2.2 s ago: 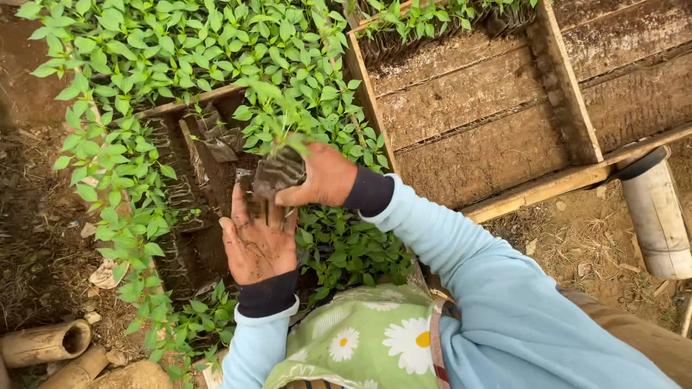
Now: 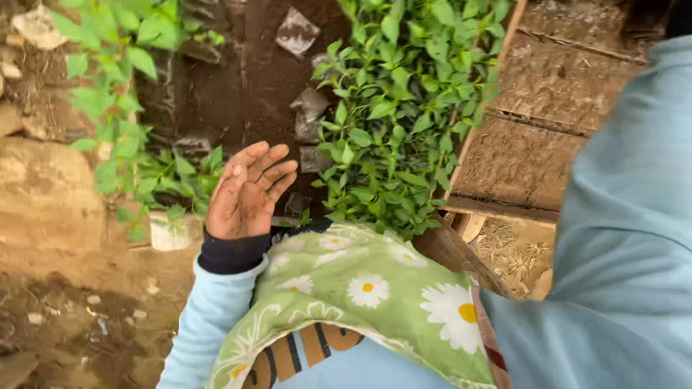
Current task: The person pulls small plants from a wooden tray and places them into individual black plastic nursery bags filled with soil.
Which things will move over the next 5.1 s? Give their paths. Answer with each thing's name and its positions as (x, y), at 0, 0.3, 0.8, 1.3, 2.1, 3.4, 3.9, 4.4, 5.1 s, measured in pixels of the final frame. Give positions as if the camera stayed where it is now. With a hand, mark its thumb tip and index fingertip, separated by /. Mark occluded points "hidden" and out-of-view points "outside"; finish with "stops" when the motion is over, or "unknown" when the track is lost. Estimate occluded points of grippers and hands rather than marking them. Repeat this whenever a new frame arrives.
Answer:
bunch of seedlings in black nursery bags: hidden hidden hidden (226, 251) (190, 256) (215, 211) (236, 192) (243, 168) (342, 108)
left hand: (241, 170)/(263, 146) (175, 195)/(197, 167) (145, 272)/(162, 247) (207, 220)/(237, 213) (167, 253)/(184, 260) (182, 215)/(200, 181) (197, 187)/(235, 158) (196, 161)/(251, 136) (326, 90)/(357, 55)

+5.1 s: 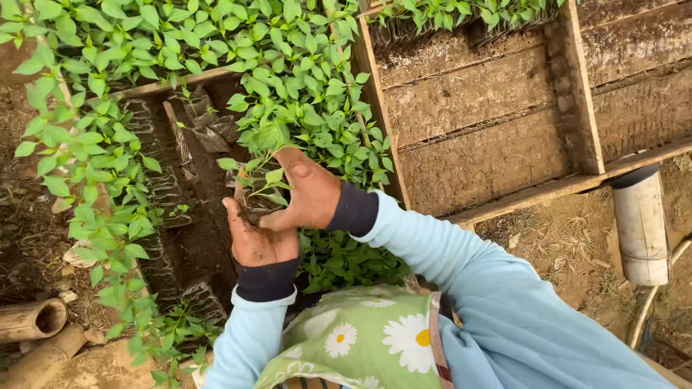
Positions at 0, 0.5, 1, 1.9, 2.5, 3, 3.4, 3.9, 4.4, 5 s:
bunch of seedlings in black nursery bags: (259, 203) (462, 48) (464, 61) hidden hidden hidden hidden hidden hidden hidden
left hand: (236, 200)/(254, 166) (288, 196)/(312, 181) (279, 211)/(297, 197) (262, 231)/(276, 214) (260, 239)/(273, 221) (203, 316)/(205, 300) (150, 369)/(149, 346) outside/(200, 378) (213, 338)/(220, 313) (211, 304)/(234, 277)
right hand: (257, 216)/(275, 148) (437, 54)/(479, 48) (443, 58)/(495, 48) (442, 45)/(457, 58) (441, 39)/(475, 51) (294, 139)/(299, 133) (245, 309)/(239, 295) (245, 317)/(237, 299) (229, 326)/(229, 309) (207, 345)/(196, 323)

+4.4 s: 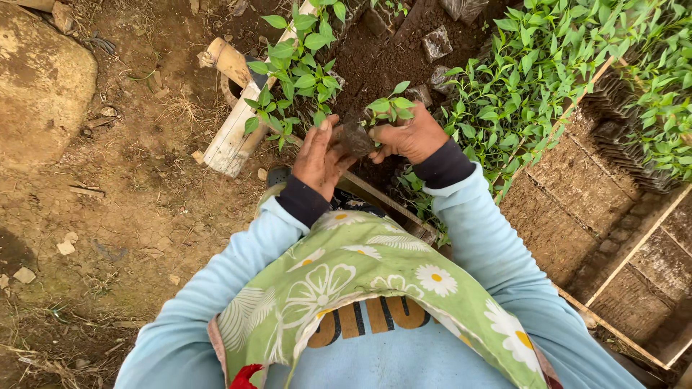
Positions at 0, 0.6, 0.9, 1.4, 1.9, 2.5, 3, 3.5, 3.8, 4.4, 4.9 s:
bunch of seedlings in black nursery bags: (354, 138) (349, 131) (348, 137) (331, 141) (309, 147) (203, 171) (226, 163) (232, 153) (229, 153) (231, 154) (252, 161)
left hand: (327, 128)/(338, 119) (337, 104)/(345, 109) (325, 118)/(341, 114) (319, 125)/(317, 129) (298, 129)/(310, 136) (188, 164)/(213, 150) (218, 146)/(239, 147) (216, 146)/(243, 139) (213, 147)/(240, 139) (217, 146)/(242, 141) (241, 149)/(266, 147)
right hand: (365, 133)/(365, 123) (355, 125)/(356, 100) (363, 104)/(371, 108) (348, 142)/(348, 133) (456, 34)/(467, 15) (336, 228)/(328, 219) (332, 244)/(329, 240) (337, 241)/(333, 237) (339, 250)/(334, 247) (339, 254)/(338, 248) (347, 255)/(341, 256)

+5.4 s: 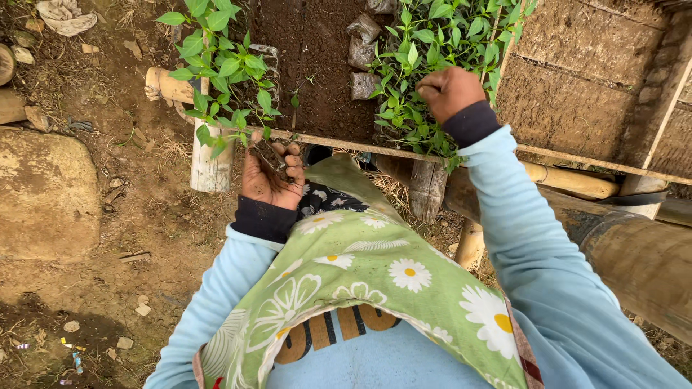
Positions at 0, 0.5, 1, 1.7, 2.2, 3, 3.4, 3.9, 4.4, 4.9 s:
bunch of seedlings in black nursery bags: (268, 158) (290, 156) (302, 138) (305, 110) (310, 110) (323, 108) (321, 77) (339, 59) (341, 74) (337, 78)
left hand: (252, 143)/(275, 147) (276, 143)/(301, 139) (287, 121)/(312, 108) (283, 96)/(311, 89) (292, 95)/(311, 82) (301, 97)/(317, 84) (292, 81)/(311, 59) (310, 53)/(325, 34) (310, 62)/(341, 51) (308, 67)/(329, 57)
right hand: (418, 91)/(416, 90) (407, 81)/(411, 80) (400, 61)/(403, 64) (407, 63)/(401, 67) (398, 96)/(401, 92) (348, 76)/(351, 68) (328, 71)/(339, 30) (349, 23)/(357, 10) (360, 39)/(362, 32) (357, 46)/(352, 40)

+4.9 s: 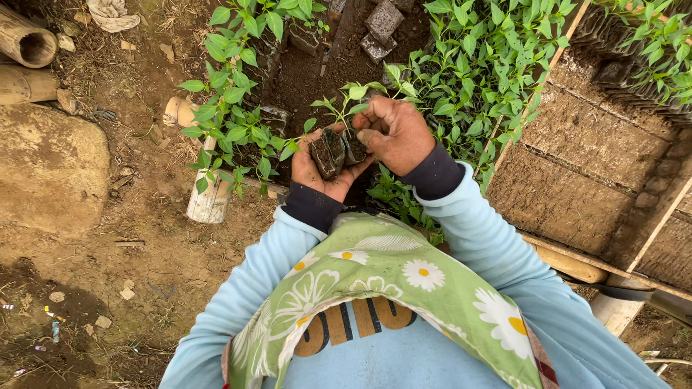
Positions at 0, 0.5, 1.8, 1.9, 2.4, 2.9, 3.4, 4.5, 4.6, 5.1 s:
bunch of seedlings in black nursery bags: (337, 150) (338, 151) (299, 159) (303, 158) (307, 155) (328, 161) (312, 168) (301, 165) (303, 167) (312, 167)
small soil-filled plastic bag: hidden hidden hidden hidden (349, 116) (307, 115) stops
left hand: (313, 134)/(337, 123) (308, 134)/(337, 128) (268, 153)/(296, 132) (277, 152)/(299, 132) (287, 147)/(304, 140) (305, 150)/(322, 147) (288, 150)/(318, 139) (277, 160)/(302, 143) (277, 160)/(306, 143) (298, 153)/(322, 133)
right hand: (359, 131)/(354, 127) (349, 134)/(353, 133) (316, 130)/(322, 114) (319, 131)/(327, 112) (356, 106)/(358, 95) (353, 143)/(351, 133) (395, 175)/(395, 173) (395, 163)/(391, 162) (396, 176)/(394, 171) (389, 178)/(392, 171)

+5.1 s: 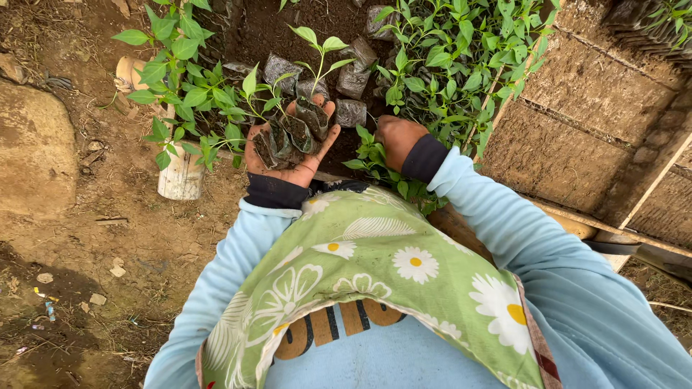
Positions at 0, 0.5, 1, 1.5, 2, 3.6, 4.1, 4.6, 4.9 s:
bunch of seedlings in black nursery bags: (290, 132) (307, 125) (284, 127) (228, 86) (333, 43) (578, 23) hidden hidden hidden
left hand: (272, 116)/(299, 91) (269, 122)/(313, 95) (244, 124)/(279, 100) (171, 91)/(246, 59) (286, 38)/outside (466, 42)/(476, 44) (422, 36)/(438, 31) (279, 36)/(297, 24) (250, 74)/(269, 68)
right hand: (378, 141)/(381, 133) (344, 106)/(363, 110) (320, 87)/(318, 84) (298, 73)/(293, 55) (345, 74)/outside (564, 2)/(600, 27) (561, 7)/(606, 34) outside/(613, 11) outside/(386, 5)

